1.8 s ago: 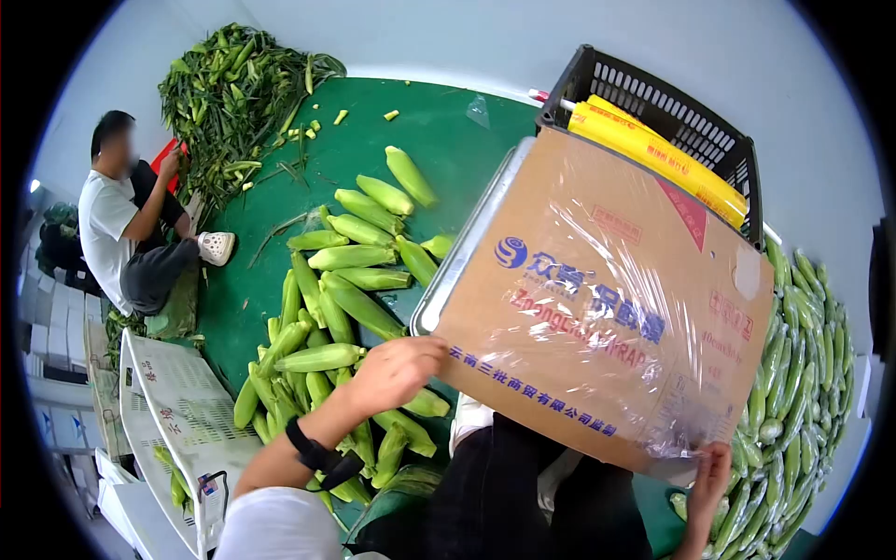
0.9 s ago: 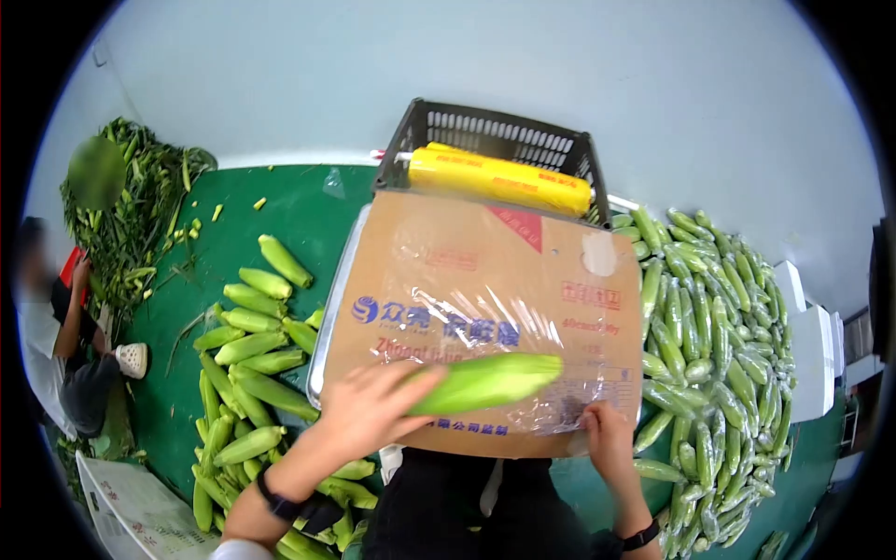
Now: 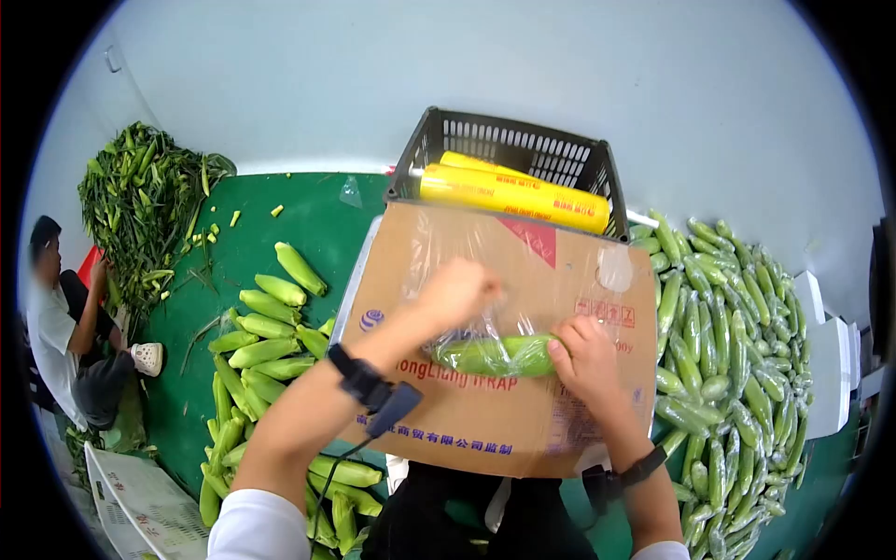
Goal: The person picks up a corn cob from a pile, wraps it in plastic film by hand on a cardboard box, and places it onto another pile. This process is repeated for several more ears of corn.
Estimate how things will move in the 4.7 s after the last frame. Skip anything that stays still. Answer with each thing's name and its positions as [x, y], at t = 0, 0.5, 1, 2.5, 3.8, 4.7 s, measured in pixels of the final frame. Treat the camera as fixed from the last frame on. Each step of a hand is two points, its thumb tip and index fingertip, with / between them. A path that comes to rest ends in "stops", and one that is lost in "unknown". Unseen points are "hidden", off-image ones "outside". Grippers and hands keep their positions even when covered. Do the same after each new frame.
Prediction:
green corn cob: [501, 356] [509, 399] [505, 373] [550, 434] hidden hidden
left hand: [492, 295]/[488, 292] [500, 383]/[486, 336] [491, 362]/[491, 315] [470, 369]/[489, 381] [438, 277]/[442, 261] [351, 424]/[344, 422]
right hand: [550, 344]/[557, 336] [517, 391]/[535, 369] [510, 395]/[520, 354] [629, 456]/[643, 430] [592, 344]/[593, 329] [606, 425]/[604, 425]

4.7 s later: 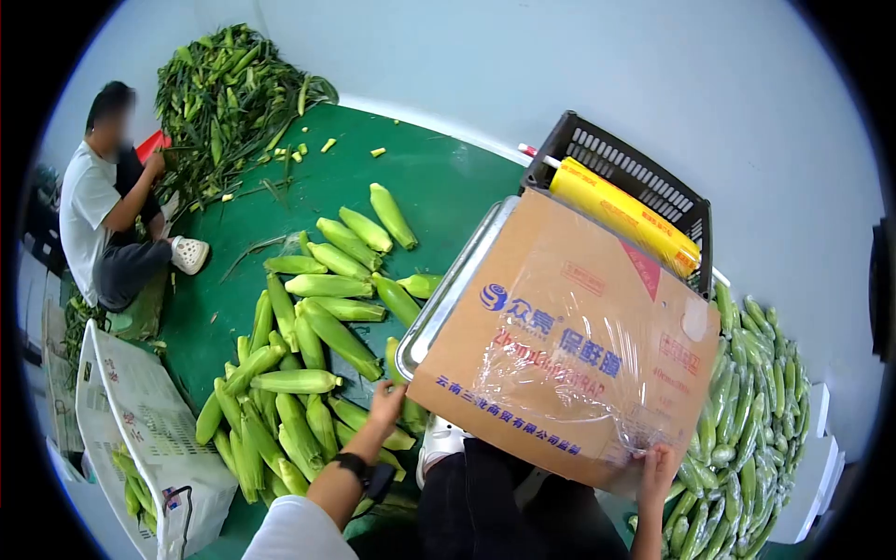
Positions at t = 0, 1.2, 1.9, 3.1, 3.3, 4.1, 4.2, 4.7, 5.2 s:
green corn cob: [398, 367] [604, 364] [608, 383] [620, 388] [627, 390] [725, 469] [750, 468] hidden hidden
left hand: [405, 386]/[394, 381] [515, 412]/[525, 388] [597, 379]/[602, 322] [609, 282]/[610, 278] [559, 322]/[566, 325] [586, 443]/[607, 411] [549, 421]/[572, 388] [574, 271]/[582, 243] [585, 289]/[592, 268]
right hand: [652, 452]/[650, 451] [638, 373]/[652, 356] [621, 372]/[634, 364] [646, 387]/[591, 384] [668, 410]/[660, 392] [715, 470]/[708, 467] [735, 473]/[738, 479] [667, 362]/[672, 348] [706, 371]/[704, 369]

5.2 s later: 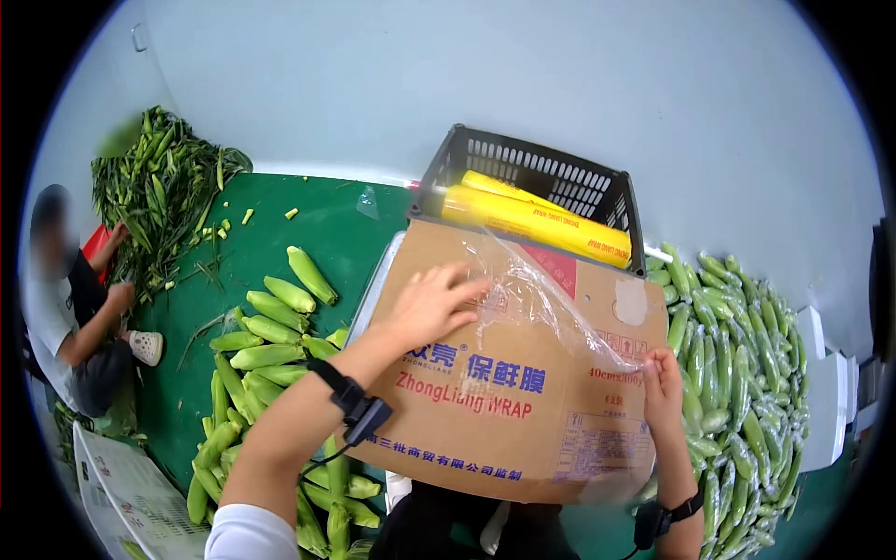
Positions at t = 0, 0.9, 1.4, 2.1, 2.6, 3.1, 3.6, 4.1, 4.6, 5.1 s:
green corn cob: hidden [374, 475] [442, 432] [511, 391] [524, 439] [507, 353] [559, 462] [534, 418] [619, 472] [749, 424]
left hand: [477, 312]/[477, 289] [369, 445]/[365, 432] [406, 469]/[409, 408] [414, 434]/[417, 414] [523, 459]/[518, 400] [499, 317]/[514, 275] [552, 405]/[578, 353] [460, 333]/[475, 335] [569, 441]/[566, 428] [494, 446]/[521, 402]
right hand: [648, 360]/[645, 358] [604, 469]/[602, 470] [600, 470]/[598, 470] [555, 392]/[570, 380] [547, 410]/[562, 406] [518, 384]/[538, 346] [586, 437]/[533, 456] [563, 463]/[566, 420] [661, 489]/[651, 422] [733, 431]/[733, 432]

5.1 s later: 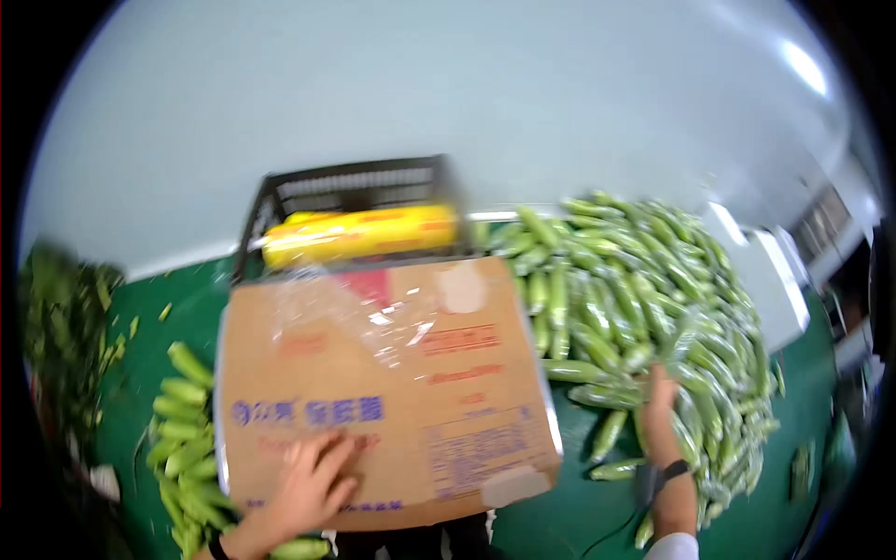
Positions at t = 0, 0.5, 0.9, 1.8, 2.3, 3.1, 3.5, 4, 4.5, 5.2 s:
green corn cob: [210, 493] [210, 493] [210, 493] [345, 463] [347, 432] [356, 407] [343, 436] [339, 475] [369, 494] [631, 451]
yellow roll of plastic film: [360, 235] [360, 235] [343, 251] [359, 240] stops
left hand: [352, 486]/[349, 440] [270, 329]/[266, 316] [251, 520]/[245, 510] [322, 502]/[308, 451] [336, 492]/[326, 466] [324, 394]/[291, 340] [310, 357]/[310, 314] [292, 410]/[283, 351] [279, 434]/[304, 437] [402, 497]/[425, 490]
right hand: [658, 365]/[659, 365] [422, 358]/[420, 348] [521, 456]/[521, 454] [489, 474]/[491, 468] [391, 418]/[397, 393] [350, 443]/[343, 402] [358, 463]/[349, 422] [372, 445]/[318, 495] [406, 530]/[397, 510] [654, 458]/[619, 438]

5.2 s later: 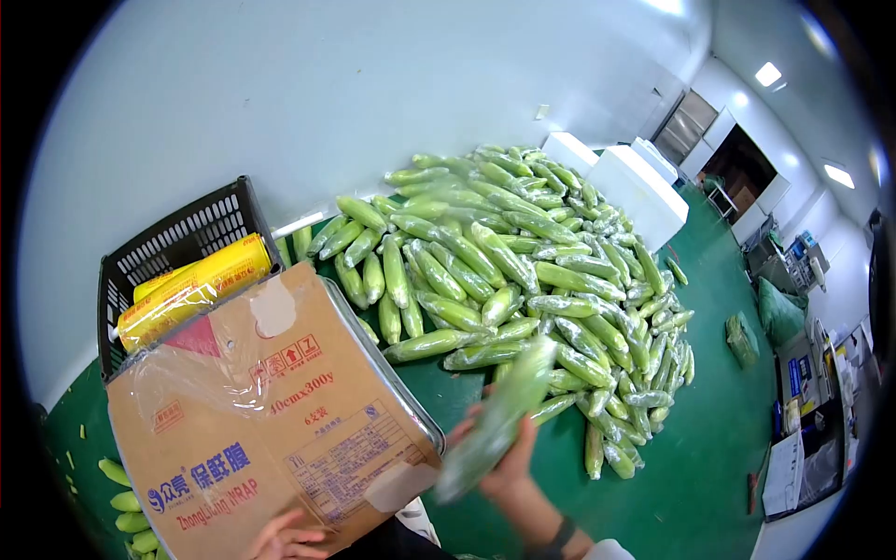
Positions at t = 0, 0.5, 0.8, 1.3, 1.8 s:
green corn cob: [497, 417] [502, 275] hidden hidden hidden
yellow roll of plastic film: [193, 291] [193, 291] [193, 291] [159, 326] [152, 318]
left hand: [275, 533]/[304, 519] [200, 531]/[175, 501] [145, 428]/[136, 413] outside outside
right hand: [529, 417]/[481, 406] [525, 310]/[526, 297] [268, 394]/[256, 380] [376, 464]/[378, 458] [386, 474]/[386, 475]

